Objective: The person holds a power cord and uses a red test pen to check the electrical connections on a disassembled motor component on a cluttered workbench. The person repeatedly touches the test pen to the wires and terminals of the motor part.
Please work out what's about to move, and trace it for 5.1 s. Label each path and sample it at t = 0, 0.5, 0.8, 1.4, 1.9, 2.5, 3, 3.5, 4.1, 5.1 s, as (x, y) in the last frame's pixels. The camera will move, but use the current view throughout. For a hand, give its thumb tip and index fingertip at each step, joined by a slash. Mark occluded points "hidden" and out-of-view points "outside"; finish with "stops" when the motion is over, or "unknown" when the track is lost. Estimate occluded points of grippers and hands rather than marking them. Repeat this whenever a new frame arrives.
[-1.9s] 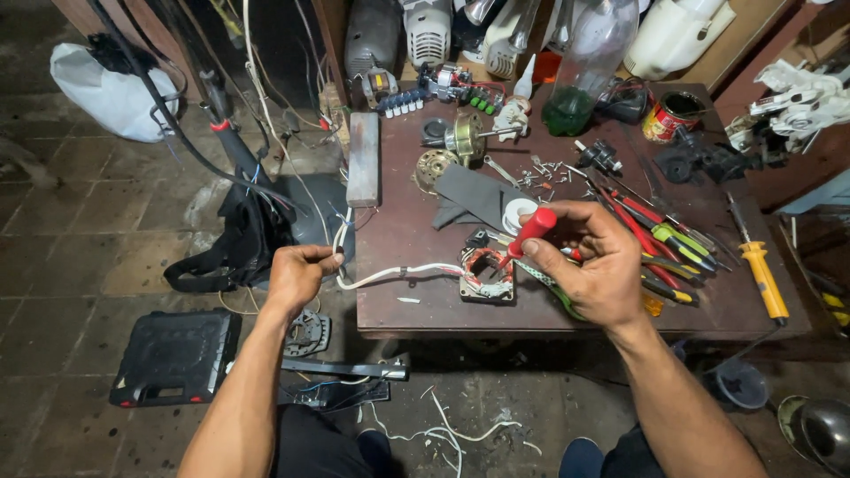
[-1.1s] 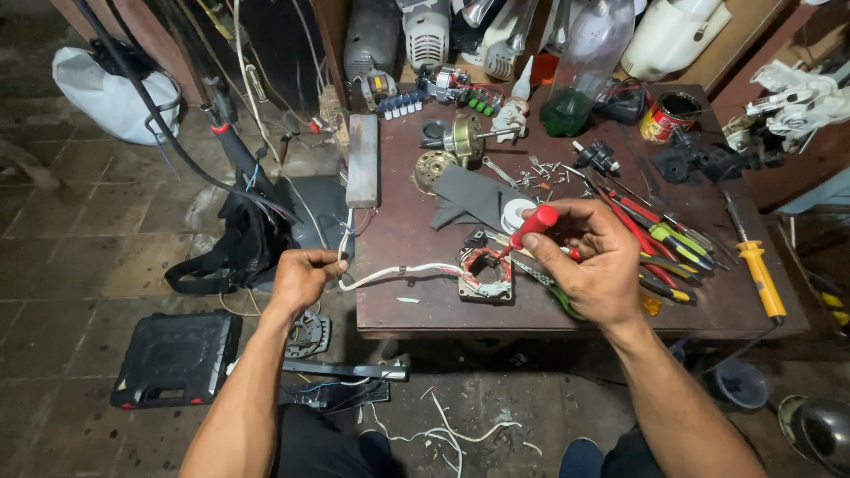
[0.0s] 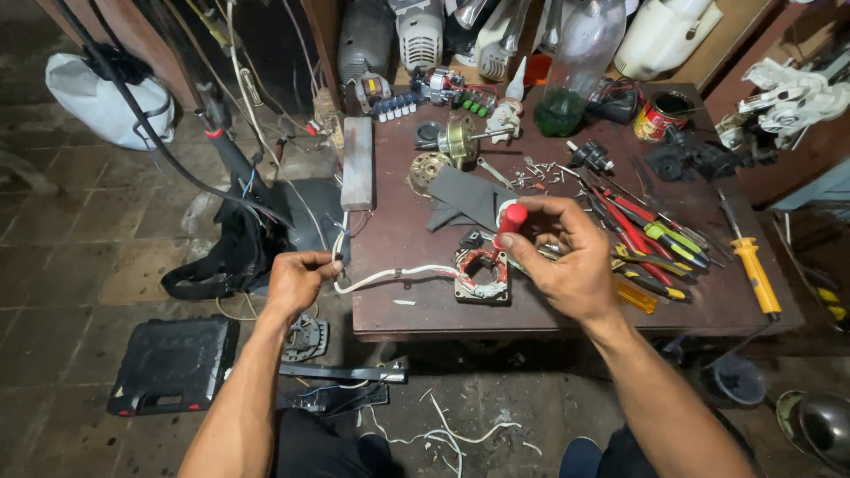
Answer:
red test pen: (503, 235) (496, 230) (503, 227) (516, 231) (521, 234) (501, 249) (499, 251) (594, 331) (533, 357) (515, 370)
right hand: (504, 238)/(523, 202) (496, 227)/(516, 192) (505, 226)/(523, 189) (523, 231)/(540, 190) (521, 232)/(541, 188) (502, 252)/(515, 202) (501, 256)/(515, 209) (600, 362)/(628, 359) (529, 392)/(542, 363) (511, 404)/(530, 374)

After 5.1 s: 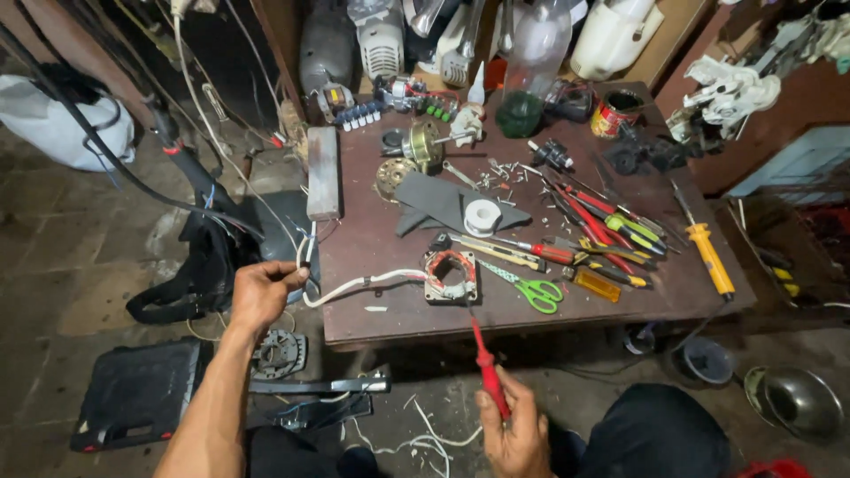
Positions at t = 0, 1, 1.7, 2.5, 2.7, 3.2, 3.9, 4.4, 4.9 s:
red test pen: (486, 364) (454, 362) (477, 348) (476, 347) (479, 348) (479, 348) (527, 335) (489, 235) (475, 233)
right hand: (484, 398)/(502, 366) (457, 397)/(466, 367) (491, 374)/(482, 360) (490, 374)/(483, 362) (491, 373)/(483, 360) (493, 373)/(485, 361) (545, 365)/(549, 333) (488, 229)/(497, 217) (468, 238)/(475, 231)

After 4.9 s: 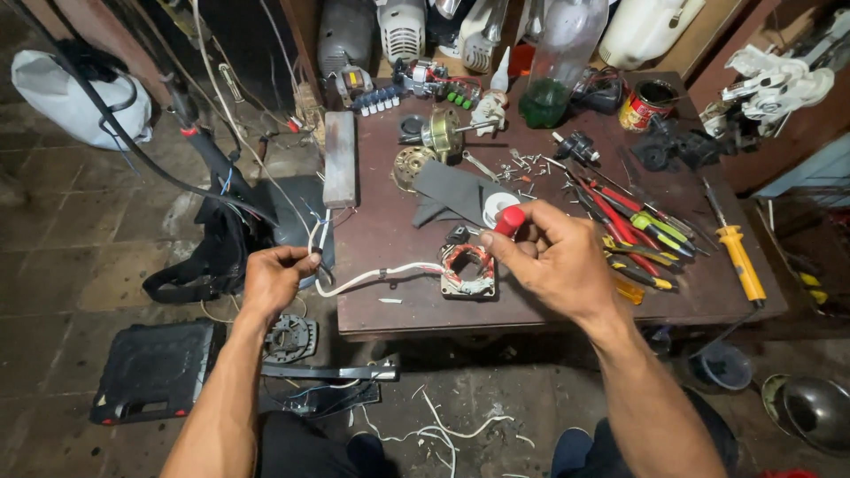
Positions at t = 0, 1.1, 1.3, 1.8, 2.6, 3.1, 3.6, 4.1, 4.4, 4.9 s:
red test pen: (501, 234) (494, 228) (500, 219) (499, 224) (492, 226) (495, 234) (490, 244) (481, 238) (494, 229) (501, 236)
right hand: (494, 238)/(500, 231) (484, 223)/(496, 222) (488, 221)/(501, 216) (489, 221)/(499, 205) (484, 218)/(492, 199) (488, 226)/(496, 211) (481, 240)/(486, 221) (476, 233)/(482, 210) (485, 225)/(496, 202) (491, 229)/(499, 210)

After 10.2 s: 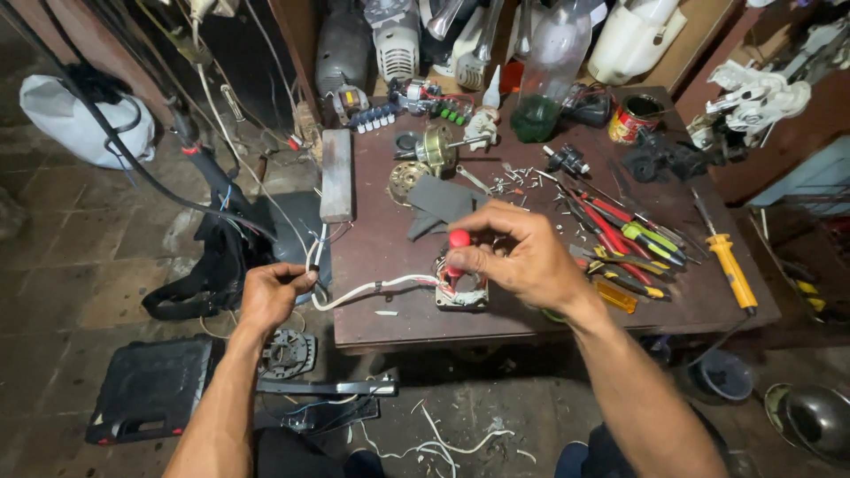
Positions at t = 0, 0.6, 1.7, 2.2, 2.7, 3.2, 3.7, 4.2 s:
red test pen: (456, 258) (474, 248) (482, 234) (482, 240) (476, 252) (474, 248) (476, 241) (482, 245)
right hand: (450, 254)/(448, 232) (471, 233)/(472, 209) (478, 221)/(487, 200) (475, 231)/(486, 209) (463, 244)/(471, 218) (461, 241)/(471, 217) (468, 233)/(479, 208) (471, 237)/(482, 212)

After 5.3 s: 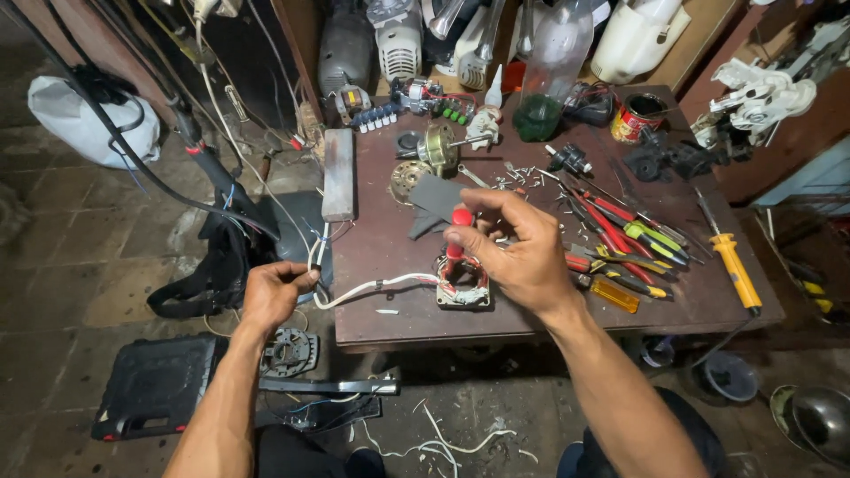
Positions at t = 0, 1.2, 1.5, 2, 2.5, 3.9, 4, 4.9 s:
red test pen: (456, 243) (462, 237) (468, 231) (480, 231) (481, 239) (468, 255) (469, 255) (478, 234)
right hand: (448, 229)/(461, 199) (463, 220)/(476, 188) (470, 214)/(486, 185) (478, 211)/(493, 180) (473, 229)/(486, 193) (463, 253)/(473, 208) (462, 252)/(472, 206) (471, 231)/(488, 194)

